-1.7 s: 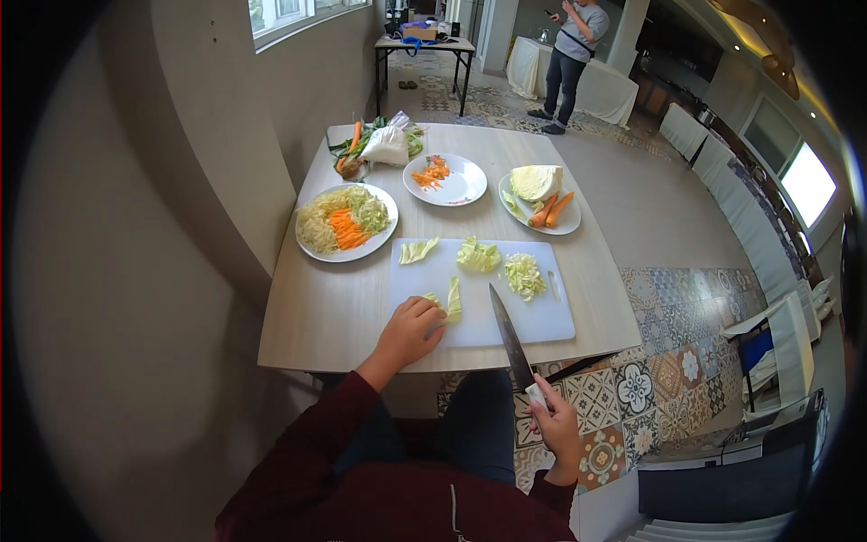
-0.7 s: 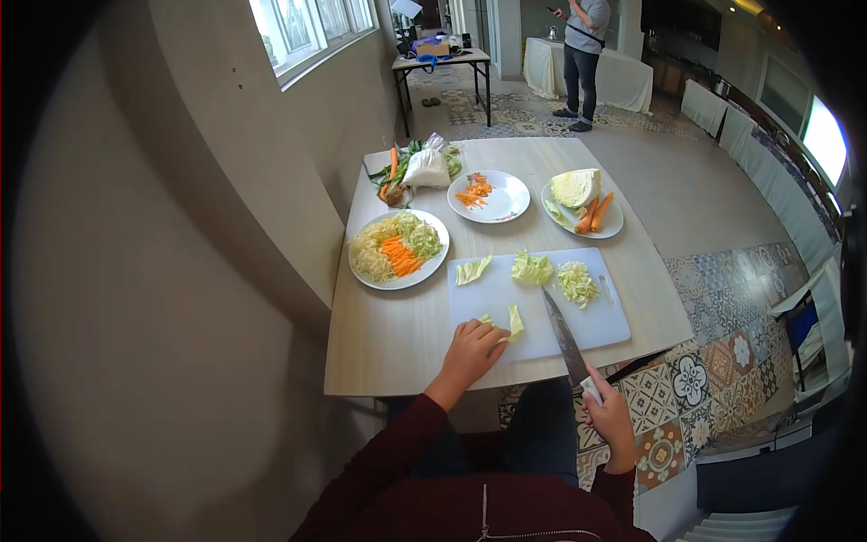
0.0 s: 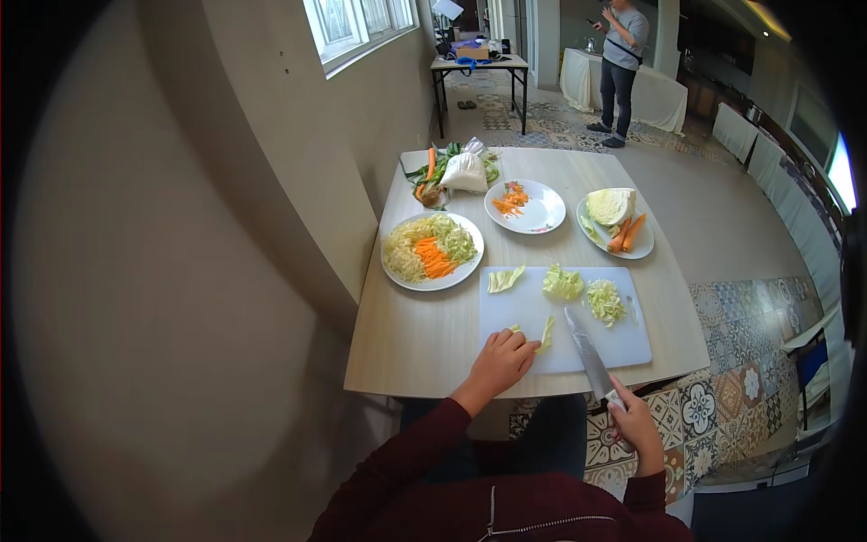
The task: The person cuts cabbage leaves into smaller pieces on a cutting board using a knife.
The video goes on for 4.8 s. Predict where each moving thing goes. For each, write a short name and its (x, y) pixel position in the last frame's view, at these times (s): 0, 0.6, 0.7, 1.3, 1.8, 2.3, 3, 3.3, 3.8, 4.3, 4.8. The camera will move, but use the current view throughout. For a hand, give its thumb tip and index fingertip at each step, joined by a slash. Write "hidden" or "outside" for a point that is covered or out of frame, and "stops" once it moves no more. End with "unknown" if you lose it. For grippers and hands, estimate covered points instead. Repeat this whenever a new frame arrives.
kitchen knife with white handle: (593, 364) (598, 365) (597, 365) (612, 377) (614, 377) (604, 380) (597, 381) (590, 380) (577, 382) stops
long cabbage leaf strip: (536, 340) (537, 343) (528, 334) (535, 337) (532, 340) (520, 335) (521, 339) (528, 336) stops
left hand: (531, 355)/(537, 346) (528, 352)/(533, 347) (525, 339)/(527, 333) (541, 355)/(547, 343) (504, 345)/(506, 320) (490, 344)/(484, 327) (525, 348)/(525, 335) (532, 343)/(537, 335) stops
right hand: (610, 408)/(610, 376) (616, 406)/(616, 374) (616, 409)/(616, 379) (626, 421)/(631, 392) (628, 423)/(635, 397) (619, 426)/(625, 402) (613, 428)/(617, 397) (603, 433)/(608, 398) (588, 434)/(592, 401) (580, 433)/(589, 395) (579, 430)/(588, 391)

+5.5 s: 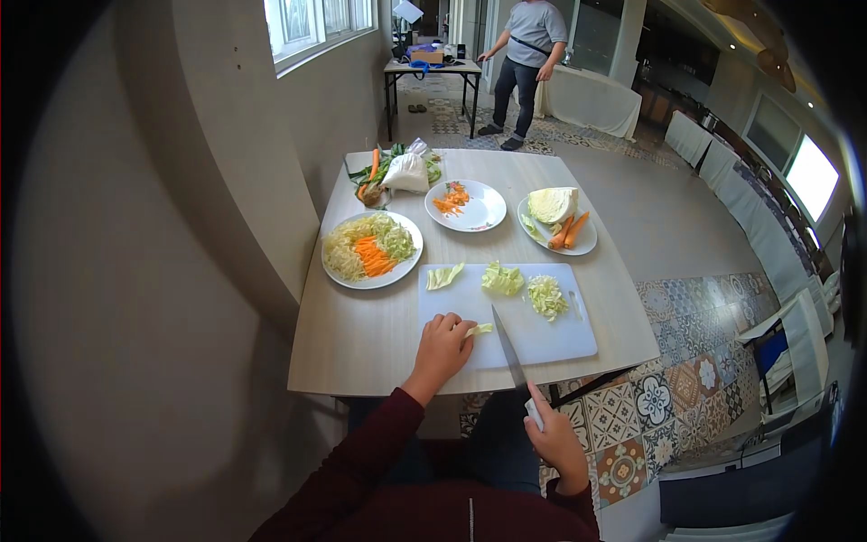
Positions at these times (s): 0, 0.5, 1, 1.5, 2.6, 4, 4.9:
right hand: (527, 422)/(532, 384) (526, 422)/(530, 383) (524, 422)/(527, 384) (518, 427)/(518, 388) (523, 431)/(525, 396) (522, 426)/(523, 389) (511, 412)/(513, 377)

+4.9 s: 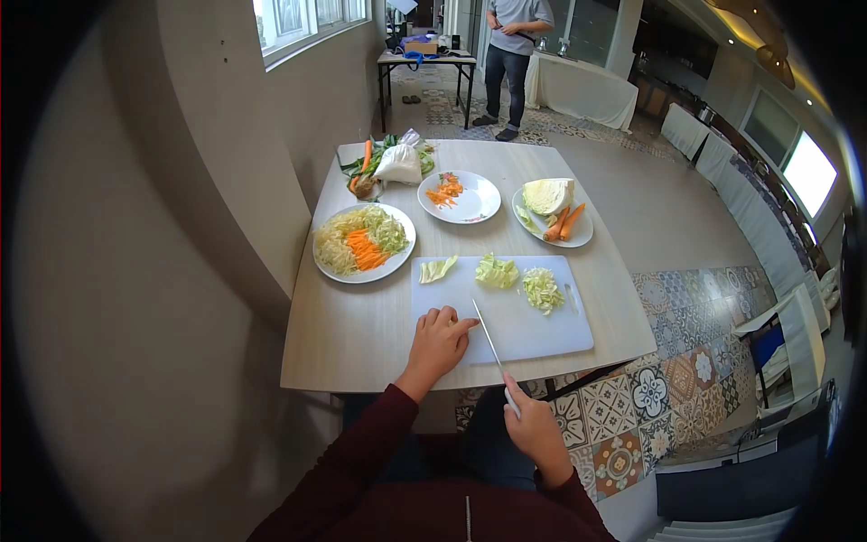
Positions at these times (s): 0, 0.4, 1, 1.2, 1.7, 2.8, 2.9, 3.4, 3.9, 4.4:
kitchen knife with white handle: (497, 360) (509, 382) (505, 374) (508, 374) (514, 377) (505, 373) (504, 373) (503, 377) (495, 360) (509, 381)
right hand: (507, 409)/(508, 372) (522, 435)/(522, 399) (515, 424)/(517, 387) (521, 424)/(521, 388) (528, 426)/(526, 389) (517, 418)/(519, 383) (515, 420)/(517, 384) (512, 423)/(513, 385) (506, 407)/(506, 371) (525, 429)/(523, 394)

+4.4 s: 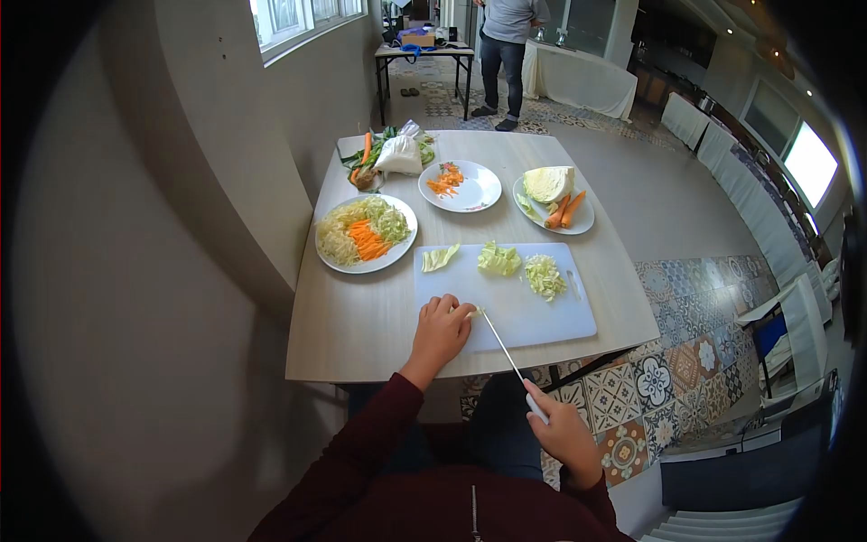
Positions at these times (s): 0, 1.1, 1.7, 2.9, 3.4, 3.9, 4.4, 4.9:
kitchen knife with white handle: (513, 367) (511, 357) (505, 358) (511, 358) (507, 363) (501, 355) (514, 359) (502, 357)
right hand: (530, 415)/(527, 380) (524, 405)/(525, 369) (522, 409)/(521, 372) (524, 408)/(525, 371) (517, 410)/(519, 373) (512, 401)/(511, 365) (527, 407)/(527, 370) (519, 407)/(517, 370)

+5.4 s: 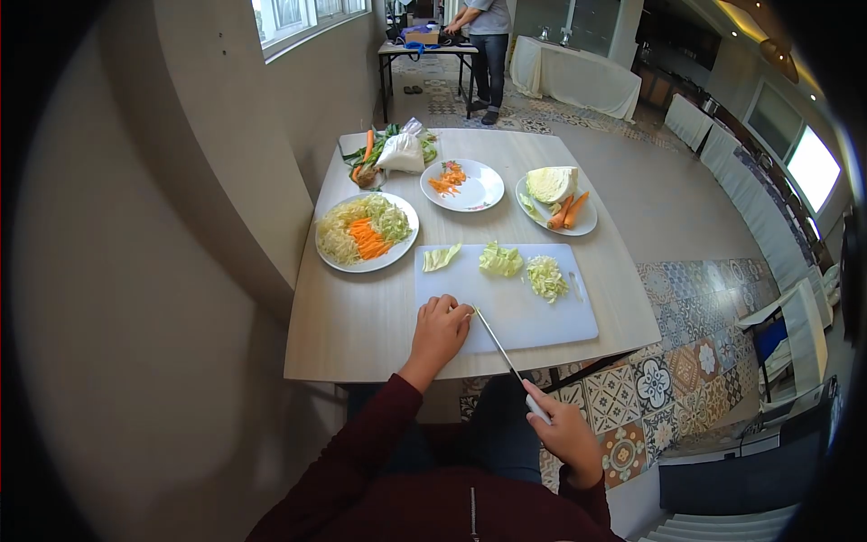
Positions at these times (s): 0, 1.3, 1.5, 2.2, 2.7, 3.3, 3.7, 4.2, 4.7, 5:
kitchen knife with white handle: (511, 366) (515, 357) (512, 357) (507, 364) (498, 351) (508, 364) (508, 367) (519, 364) (506, 365) (508, 368)
right hand: (531, 417)/(527, 381) (531, 407)/(530, 371) (528, 409)/(527, 372) (525, 415)/(523, 379) (516, 400)/(514, 365) (526, 414)/(522, 378) (526, 417)/(522, 381) (533, 413)/(533, 377) (523, 416)/(522, 379) (523, 418)/(521, 380)

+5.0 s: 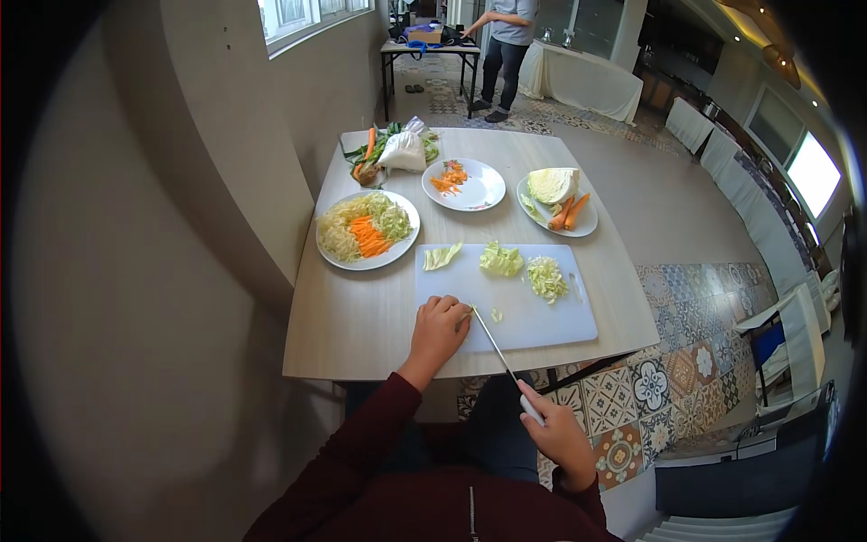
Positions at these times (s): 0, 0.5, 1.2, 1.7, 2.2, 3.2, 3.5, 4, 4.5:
kitchen knife with white handle: (508, 367) (492, 346) (513, 371) (503, 362) (503, 357) (515, 355) (519, 353) (508, 361) (506, 366)
right hand: (523, 417)/(521, 380) (506, 393)/(505, 360) (532, 422)/(528, 386) (519, 411)/(517, 375) (518, 406)/(518, 370) (527, 406)/(530, 370) (531, 405)/(533, 368) (522, 409)/(522, 374) (518, 416)/(519, 380)

